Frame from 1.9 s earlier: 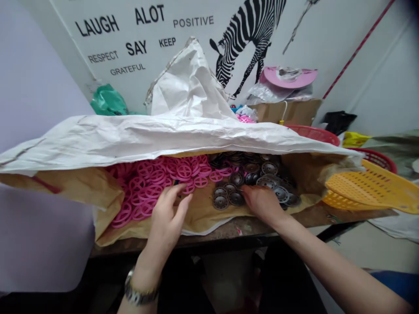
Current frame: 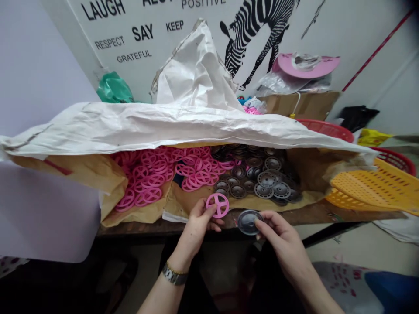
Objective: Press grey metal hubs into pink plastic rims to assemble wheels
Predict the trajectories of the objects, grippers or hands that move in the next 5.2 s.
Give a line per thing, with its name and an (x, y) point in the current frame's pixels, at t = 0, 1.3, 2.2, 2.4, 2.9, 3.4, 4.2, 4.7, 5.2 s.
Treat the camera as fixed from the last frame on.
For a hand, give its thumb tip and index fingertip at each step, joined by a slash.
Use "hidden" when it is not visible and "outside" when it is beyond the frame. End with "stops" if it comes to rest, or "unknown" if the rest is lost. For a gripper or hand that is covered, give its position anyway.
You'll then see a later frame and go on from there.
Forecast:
grey metal hub: (249, 222) (246, 237) (252, 250) (261, 252) (406, 191) hidden hidden hidden hidden
pink plastic rim: (217, 206) (246, 232) (254, 241) (263, 241) (413, 185) (350, 183) stops
grey metal hub: hidden hidden hidden hidden hidden hidden (254, 215) (268, 221) (259, 222)
pink plastic rim: hidden hidden hidden hidden hidden hidden hidden (220, 186) (239, 223)
left hand: (219, 203)/(217, 203) (248, 242)/(249, 232) (250, 240)/(252, 247) (259, 241)/(261, 250) (232, 209)/(234, 203) (226, 196)/(219, 181) (213, 182)/(206, 170) (221, 193)/(217, 171) (238, 216)/(239, 210)
right hand: (255, 219)/(253, 221) (250, 238)/(248, 232) (255, 239)/(254, 244) (263, 240)/(262, 248) (416, 189)/outside (311, 212)/(305, 206) (253, 216)/(249, 216) (267, 220)/(261, 221) (259, 221)/(253, 213)

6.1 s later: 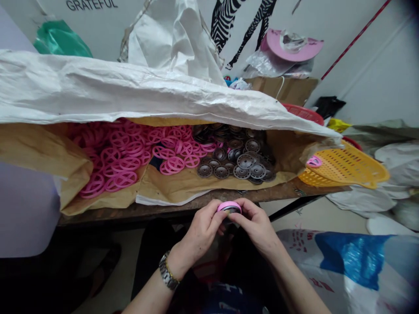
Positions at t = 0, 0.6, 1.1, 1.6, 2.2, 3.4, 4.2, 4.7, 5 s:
grey metal hub: (230, 212) (232, 209) (242, 211) (346, 173) hidden hidden hidden hidden hidden
pink plastic rim: (229, 206) (232, 204) (242, 205) (350, 168) (323, 166) stops
grey metal hub: hidden hidden hidden hidden (214, 180) (239, 197) (227, 207) (228, 213) (226, 215)
pink plastic rim: hidden hidden hidden hidden hidden (208, 181) (225, 200) (227, 205) (225, 208)
left hand: (228, 210)/(230, 216) (231, 215)/(233, 206) (238, 214)/(243, 206) (212, 177)/(207, 167) (213, 177)/(214, 180) (204, 177)/(205, 182) (224, 203)/(227, 202) (225, 206)/(229, 212) (227, 205)/(226, 216)
right hand: (229, 215)/(230, 211) (232, 207)/(232, 206) (245, 205)/(239, 206) (350, 172)/(354, 163) (247, 192)/(243, 183) (244, 195)/(240, 197) (230, 204)/(230, 196) (230, 207)/(229, 210) (227, 210)/(226, 212)

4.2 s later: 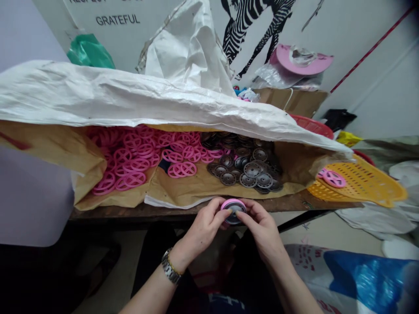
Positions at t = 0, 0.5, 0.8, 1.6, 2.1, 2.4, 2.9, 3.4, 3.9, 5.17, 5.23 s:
grey metal hub: (233, 214) (234, 219) (232, 221) (313, 203) hidden hidden hidden hidden hidden hidden hidden
pink plastic rim: (233, 206) (235, 211) (232, 213) (317, 196) (327, 178) (332, 168) hidden hidden hidden hidden hidden
pink plastic rim: hidden hidden hidden hidden hidden (202, 177) (203, 189) (210, 193) (220, 202) (233, 215) (232, 214)
grey metal hub: hidden hidden hidden hidden hidden hidden (224, 176) (227, 190) (226, 205) (232, 223) (232, 222)
left hand: (230, 209)/(233, 208) (232, 212)/(235, 218) (233, 212)/(232, 223) (224, 189)/(224, 172) (194, 173)/(190, 161) (203, 183)/(200, 165) (206, 195)/(198, 175) (214, 203)/(209, 177) (226, 216)/(220, 187) (230, 216)/(233, 222) (229, 215)/(232, 221)
right hand: (236, 211)/(236, 202) (236, 214)/(234, 216) (233, 216)/(232, 219) (304, 206)/(303, 202) unknown

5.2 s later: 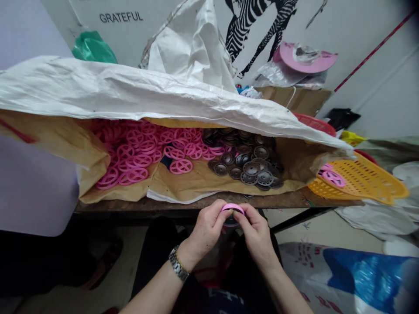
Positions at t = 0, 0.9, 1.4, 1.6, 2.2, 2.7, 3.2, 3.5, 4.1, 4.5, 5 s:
pink plastic rim: (232, 208) (289, 196) hidden hidden hidden hidden hidden hidden hidden hidden hidden
grey metal hub: (232, 216) (285, 202) hidden hidden hidden hidden hidden hidden hidden hidden hidden
pink plastic rim: (181, 167) (181, 167) (185, 165) (195, 169) (209, 180) (208, 177) (204, 180) (212, 193) (222, 192) (230, 200) (230, 198)
grey metal hub: hidden hidden hidden hidden hidden (216, 167) (227, 170) (222, 188) (222, 198) (230, 209) (229, 205)
left hand: (230, 209)/(232, 215) (227, 197)/(228, 181) (185, 171)/(189, 168) (194, 174)/(198, 168) (208, 182)/(205, 177) (214, 181)/(206, 175) (211, 185)/(201, 166) (220, 200)/(216, 173) (220, 195)/(222, 191) (228, 202)/(231, 205) (229, 210)/(233, 199)
right hand: (234, 211)/(231, 215) (286, 202)/(288, 199) unknown

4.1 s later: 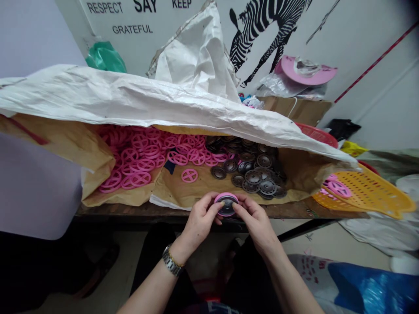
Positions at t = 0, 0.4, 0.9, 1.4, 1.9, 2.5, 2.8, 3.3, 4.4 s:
pink plastic rim: (227, 200) (235, 209) (233, 206) (318, 202) (368, 184) (352, 186) stops
grey metal hub: (227, 206) (234, 217) (232, 213) (314, 208) (367, 185) (353, 185) stops
pink plastic rim: (189, 175) (189, 175) (189, 175) (189, 175) (194, 175) (206, 188) (204, 188) (204, 187) (227, 200)
grey metal hub: (219, 173) (219, 173) (219, 173) (219, 173) (219, 173) (218, 172) (216, 173) (220, 177) (231, 207)
left hand: (224, 202)/(226, 198) (232, 210)/(235, 213) (233, 218)/(237, 207) (227, 195)/(225, 183) (199, 179)/(192, 169) (209, 193)/(201, 175) (209, 194)/(199, 175) (209, 194)/(199, 174) (224, 200)/(231, 200)
right hand: (232, 203)/(229, 197) (237, 211)/(233, 212) (235, 212)/(233, 209) (313, 208)/(319, 205) (343, 204)/(341, 197) (223, 174)/(223, 170) (215, 177)/(219, 168) (221, 175)/(225, 176) (229, 204)/(229, 198)

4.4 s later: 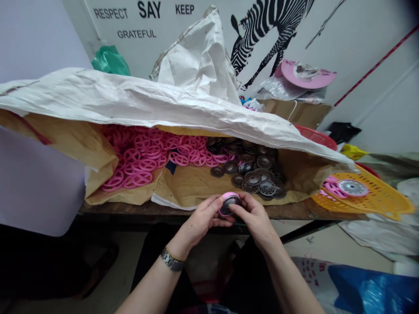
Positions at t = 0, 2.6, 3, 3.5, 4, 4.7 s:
grey metal hub: (217, 172) (218, 175) (212, 182) (203, 182) stops
left hand: (224, 199)/(231, 200) (218, 179)/(220, 179) (206, 178)/(206, 182) (200, 180)/(196, 183) stops

